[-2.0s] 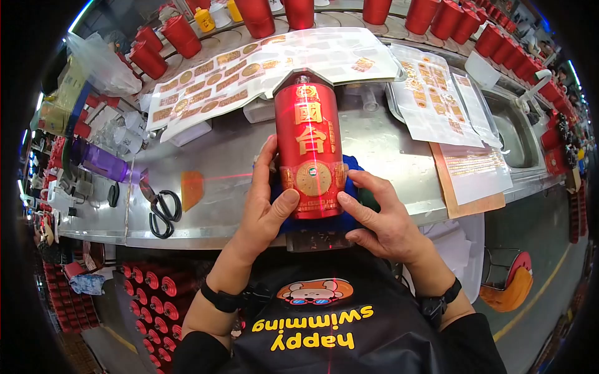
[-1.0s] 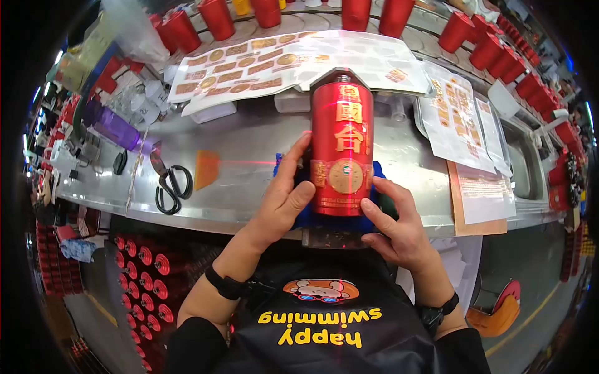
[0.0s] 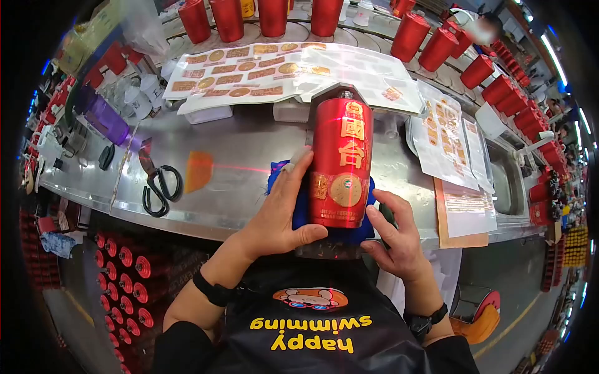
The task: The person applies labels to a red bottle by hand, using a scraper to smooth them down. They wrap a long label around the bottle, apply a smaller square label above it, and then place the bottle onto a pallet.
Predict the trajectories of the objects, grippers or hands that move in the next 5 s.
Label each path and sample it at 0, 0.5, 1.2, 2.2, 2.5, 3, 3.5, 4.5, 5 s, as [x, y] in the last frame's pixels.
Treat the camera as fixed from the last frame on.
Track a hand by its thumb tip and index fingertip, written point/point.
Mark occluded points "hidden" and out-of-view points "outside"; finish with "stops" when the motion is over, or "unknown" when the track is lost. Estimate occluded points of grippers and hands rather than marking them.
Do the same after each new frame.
green plastic scraper: [387, 216] [349, 183] hidden hidden hidden hidden hidden hidden hidden
left hand: [329, 235]/[309, 153] [332, 229]/[309, 155] [325, 174]/[309, 143] [345, 186]/[308, 133] [349, 189]/[313, 130] [345, 185]/[312, 133] [319, 179]/[310, 144] [334, 213]/[319, 159] [338, 223]/[326, 165]
right hand: [361, 243]/[364, 209] [365, 202]/[365, 180] [377, 215]/[368, 184] [374, 219]/[366, 186] [375, 219]/[366, 185] [375, 221]/[366, 185] [372, 218]/[352, 192] [375, 220]/[352, 192] [374, 223]/[354, 192]

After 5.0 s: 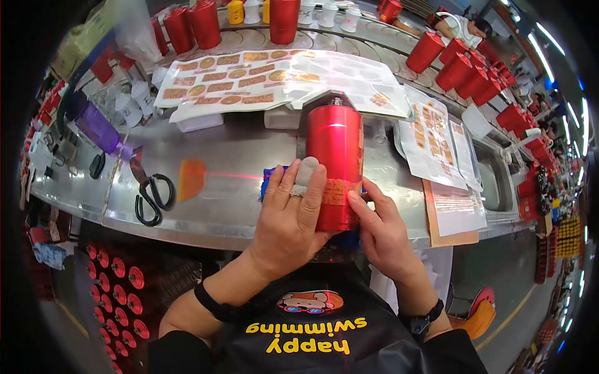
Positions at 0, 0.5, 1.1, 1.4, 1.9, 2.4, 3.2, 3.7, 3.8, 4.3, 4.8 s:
red bottle with gold lettering: [334, 166] [337, 165] [337, 165] [337, 166] [348, 165] [349, 165] [349, 164] [345, 165] [342, 165] stops
green plastic scraper: hidden hidden [389, 192] [390, 178] [399, 173] [397, 172] [398, 170] [398, 169] [395, 192] [392, 196] [384, 198]
long gold label with round medallion: [341, 193] [330, 193] [331, 192] [331, 192] [348, 192] [349, 192] [360, 193] [347, 194] [345, 193] [344, 192] [339, 194]
left hand: [332, 226]/[320, 171] [331, 230]/[306, 168] [326, 231]/[294, 171] [324, 232]/[293, 172] [336, 195]/[336, 168] [338, 192]/[343, 171] [347, 195]/[359, 186] [320, 189]/[323, 170] [319, 189]/[316, 166] [345, 190]/[312, 144] [332, 184]/[310, 144]
right hand: [367, 225]/[348, 196] [373, 228]/[360, 198] [388, 185]/[386, 165] [385, 176]/[379, 159] [392, 174]/[385, 155] [388, 173]/[377, 160] [381, 191]/[366, 166] [377, 193]/[383, 185] [373, 193]/[378, 189] [372, 197]/[373, 199] [364, 196]/[366, 198]

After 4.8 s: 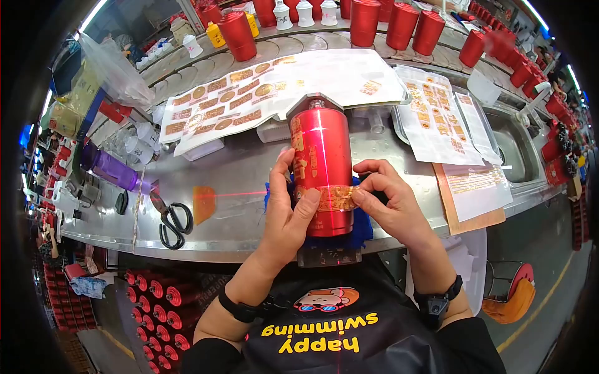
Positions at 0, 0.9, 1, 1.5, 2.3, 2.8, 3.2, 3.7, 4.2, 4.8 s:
green plastic scraper: [377, 194] [377, 198] [377, 198] [376, 198] [376, 197] [377, 197] [391, 187] [367, 200] [368, 199] [360, 186]
left hand: [315, 190]/[292, 154] [323, 193]/[294, 152] [320, 192]/[293, 152] [315, 189]/[294, 153] [331, 192]/[292, 146] [330, 190]/[293, 147] [334, 191]/[292, 146] [339, 241]/[292, 172] [323, 226]/[344, 195] [325, 233]/[301, 187]
right hand: [355, 196]/[358, 197] [355, 199]/[358, 201] [355, 200]/[357, 201] [355, 198]/[357, 201] [354, 196]/[358, 195] [354, 194]/[358, 193] [389, 178]/[390, 156] [371, 193]/[372, 174] [371, 190]/[371, 176] [357, 195]/[354, 177]

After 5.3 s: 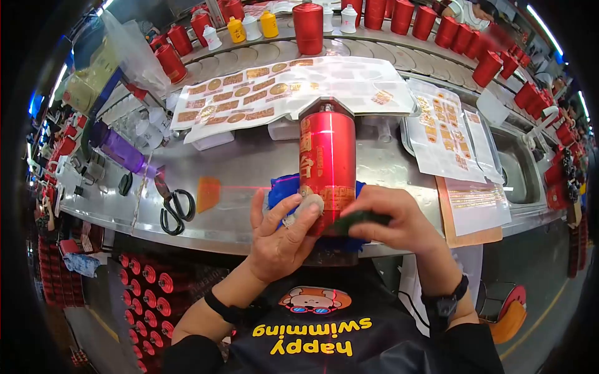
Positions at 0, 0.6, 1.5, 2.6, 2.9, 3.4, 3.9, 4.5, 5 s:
green plastic scraper: [356, 223] [362, 223] [357, 171] [369, 178] [368, 179] [338, 207] [319, 245] [335, 203] [370, 198]
left hand: [314, 232]/[314, 206] [308, 229]/[324, 221] [322, 233]/[286, 176] [325, 242]/[327, 196] [323, 227]/[313, 169] [323, 234]/[282, 172] [327, 232]/[291, 170] [330, 232]/[297, 169] [309, 185]/[300, 158]
right hand: [354, 215]/[350, 195] [357, 233]/[360, 214] [355, 174]/[358, 162] [363, 171]/[368, 163] [362, 173]/[367, 164] [339, 219]/[335, 199] [337, 252]/[317, 241] [346, 217]/[334, 193] [370, 184]/[370, 180]

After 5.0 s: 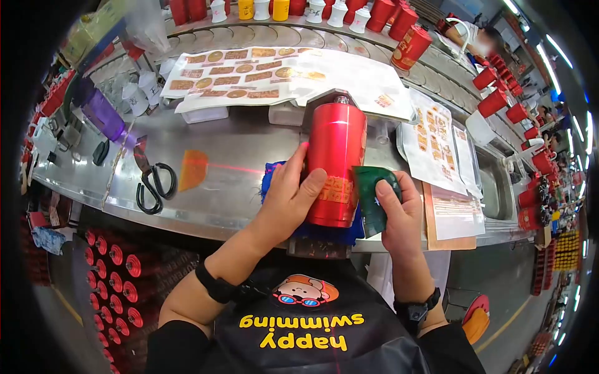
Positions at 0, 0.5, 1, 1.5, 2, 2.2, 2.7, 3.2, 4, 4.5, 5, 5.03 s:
red bottle with gold lettering: [335, 163] [335, 161] [335, 162] [340, 164] [337, 163] [337, 163] [339, 164] [336, 163] [343, 169] [346, 170] [338, 164] [339, 164]
green plastic scraper: [375, 195] [369, 196] [346, 243] [364, 215] [361, 215] [352, 232] [376, 221] [369, 217] hidden hidden hidden hidden
long gold label with round medallion: [336, 190] [335, 189] [333, 189] [337, 186] [330, 189] [329, 190] [331, 188] [328, 188] [332, 188] [352, 192] [338, 189] [338, 190]
thin gold strip label: hidden hidden hidden hidden hidden hidden hidden hidden hidden [442, 217] [411, 212] [405, 215]
left hand: [321, 175]/[305, 146] [343, 230]/[343, 180] [322, 229]/[295, 173] [330, 241]/[326, 196] [322, 226]/[299, 173] [323, 224]/[299, 172] [323, 241]/[328, 208] [301, 236]/[306, 205] [316, 225]/[319, 190] [332, 225]/[327, 179] [322, 223]/[317, 179] [324, 226]/[316, 179]
right hand: [379, 182]/[376, 178] [371, 182]/[368, 182] [357, 253]/[355, 237] [369, 208]/[371, 203] [365, 229]/[372, 209] [359, 248]/[358, 233] [376, 220]/[378, 209] [369, 213]/[370, 206] [453, 220]/[457, 207] [450, 220]/[452, 219] [425, 228]/[429, 227] [420, 231]/[425, 229]

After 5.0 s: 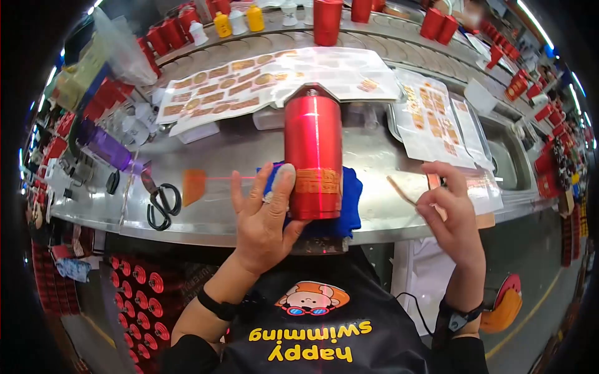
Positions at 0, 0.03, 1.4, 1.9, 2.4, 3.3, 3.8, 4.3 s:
thin gold strip label: [402, 193] [393, 196] [326, 215] [329, 214] [331, 215] [338, 213] [343, 214] [338, 214]
left hand: [307, 217]/[289, 173] [307, 219]/[287, 173] [297, 208]/[283, 195] [310, 208]/[287, 184] [312, 208]/[288, 180] [316, 238]/[326, 233] [321, 238]/[339, 229] [318, 239]/[324, 229]
right hand: [421, 209]/[425, 206] [414, 212]/[419, 209] [354, 217]/[362, 214] unknown

